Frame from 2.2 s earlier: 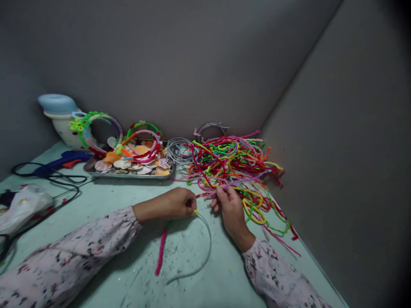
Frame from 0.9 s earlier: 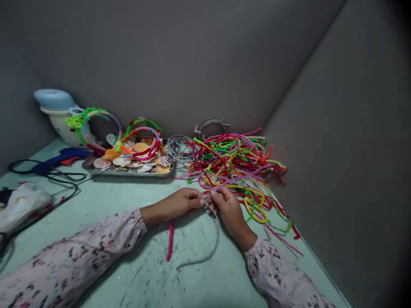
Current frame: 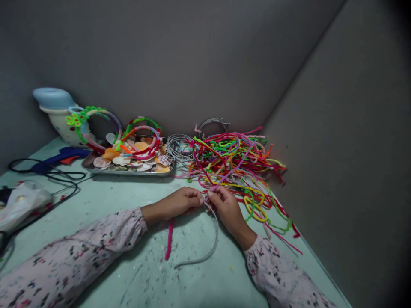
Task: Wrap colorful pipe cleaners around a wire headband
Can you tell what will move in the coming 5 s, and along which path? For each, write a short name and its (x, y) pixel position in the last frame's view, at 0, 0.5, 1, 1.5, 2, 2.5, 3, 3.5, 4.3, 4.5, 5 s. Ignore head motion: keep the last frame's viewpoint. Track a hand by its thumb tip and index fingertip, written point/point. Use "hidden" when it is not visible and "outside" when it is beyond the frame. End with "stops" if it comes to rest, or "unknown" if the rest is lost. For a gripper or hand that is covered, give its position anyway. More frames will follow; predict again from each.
purple pipe cleaner: (231, 172) (231, 173) (229, 174) (229, 174) (228, 162) (228, 161) (230, 162) (227, 168) (258, 168) (287, 198) (249, 167)
right hand: (210, 192)/(210, 195) (208, 193)/(210, 196) (207, 192)/(209, 196) (207, 194)/(208, 196) (205, 203)/(206, 192) (206, 206)/(205, 193) (205, 206)/(203, 194) (208, 205)/(204, 194) (208, 205)/(206, 194) (207, 205)/(204, 193) (205, 199)/(203, 197)

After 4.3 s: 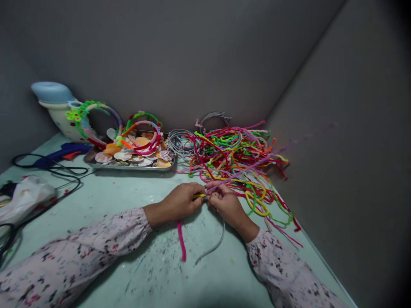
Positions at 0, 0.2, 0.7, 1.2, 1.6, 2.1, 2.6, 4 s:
purple pipe cleaner: (260, 162) (289, 191) (251, 161) (239, 164) (234, 165) (237, 160) (237, 160) (233, 162)
right hand: (209, 199)/(207, 188) (209, 199)/(206, 187) (207, 192)/(205, 191) stops

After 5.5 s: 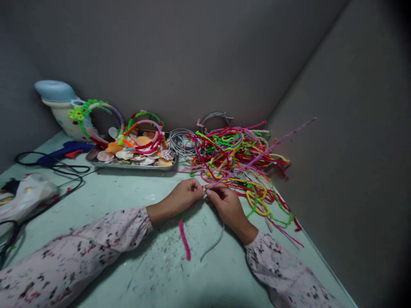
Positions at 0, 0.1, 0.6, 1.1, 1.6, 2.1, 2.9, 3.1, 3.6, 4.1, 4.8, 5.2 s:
purple pipe cleaner: (257, 159) (256, 162) (253, 159) (249, 159) (256, 164) (290, 184) (249, 235) (272, 226) (250, 239) (234, 249) (205, 253) (190, 253)
left hand: (205, 193)/(203, 195) (206, 194)/(203, 195) (205, 193)/(203, 197) (204, 193)/(203, 196) (204, 192)/(201, 196) (203, 191)/(201, 195) (206, 191)/(204, 196) (206, 192)/(205, 197) (206, 194)/(203, 198) (207, 195)/(204, 200) (210, 197)/(205, 202) (210, 198)/(207, 203)
right hand: (208, 190)/(206, 190) (208, 190)/(207, 191) (208, 189)/(208, 191) (208, 189)/(208, 192) (208, 190)/(207, 191) (209, 191)/(206, 189) (214, 186)/(210, 182) (211, 187)/(210, 187) (211, 192)/(209, 192) (211, 195)/(210, 192) (210, 198)/(210, 194) (210, 201)/(211, 197)

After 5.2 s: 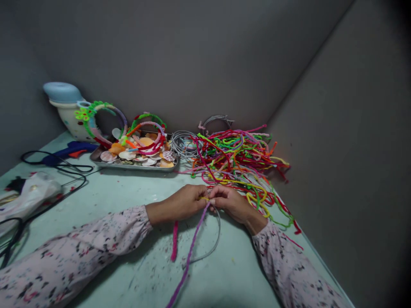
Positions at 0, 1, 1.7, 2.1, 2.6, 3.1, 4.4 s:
partly wrapped wire headband: (206, 199) (206, 201) (206, 202) (205, 201) (204, 200) (204, 199) (205, 191)
left hand: (211, 200)/(207, 205) (213, 202)/(209, 207) (209, 203)/(207, 206) (207, 203)/(206, 206) (203, 203)/(203, 205) (202, 202)/(202, 203) (206, 194)/(204, 195)
right hand: (210, 203)/(211, 199) (211, 204)/(211, 200) (210, 207)/(210, 201) (210, 207)/(208, 202) (210, 204)/(207, 201) (211, 204)/(207, 199) (214, 192)/(212, 192)

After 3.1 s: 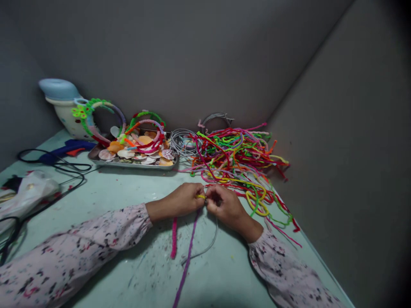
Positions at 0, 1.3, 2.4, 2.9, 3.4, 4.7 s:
partly wrapped wire headband: (204, 197) (204, 189) (207, 190) (208, 191) (211, 189) (206, 189)
purple pipe cleaner: (189, 256) (189, 248) (194, 253) (199, 253) (205, 245) (206, 244)
left hand: (201, 200)/(202, 201) (206, 192)/(203, 193) (202, 190)/(204, 192) (203, 192)/(204, 194) (204, 189)/(209, 189) (205, 189)/(206, 193)
right hand: (211, 202)/(206, 197) (214, 190)/(211, 190) (213, 191)/(210, 187) (213, 191)/(210, 187) (218, 188)/(214, 184) (210, 192)/(207, 188)

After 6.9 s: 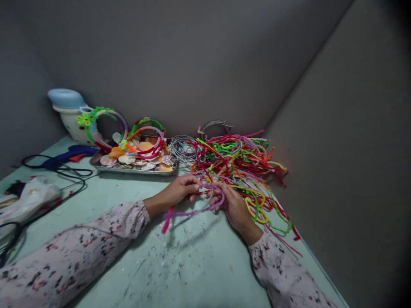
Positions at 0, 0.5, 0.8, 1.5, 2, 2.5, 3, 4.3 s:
purple pipe cleaner: (220, 204) (230, 207) (235, 201) (226, 183) stops
left hand: (203, 186)/(201, 188) (205, 192)/(203, 193) (206, 193)/(202, 198) (205, 189)/(203, 193) (205, 190)/(204, 194) (205, 191)/(204, 194) stops
right hand: (223, 184)/(212, 184) (242, 177)/(231, 172) (242, 178)/(236, 171) (216, 192)/(210, 190) (212, 193)/(208, 190) stops

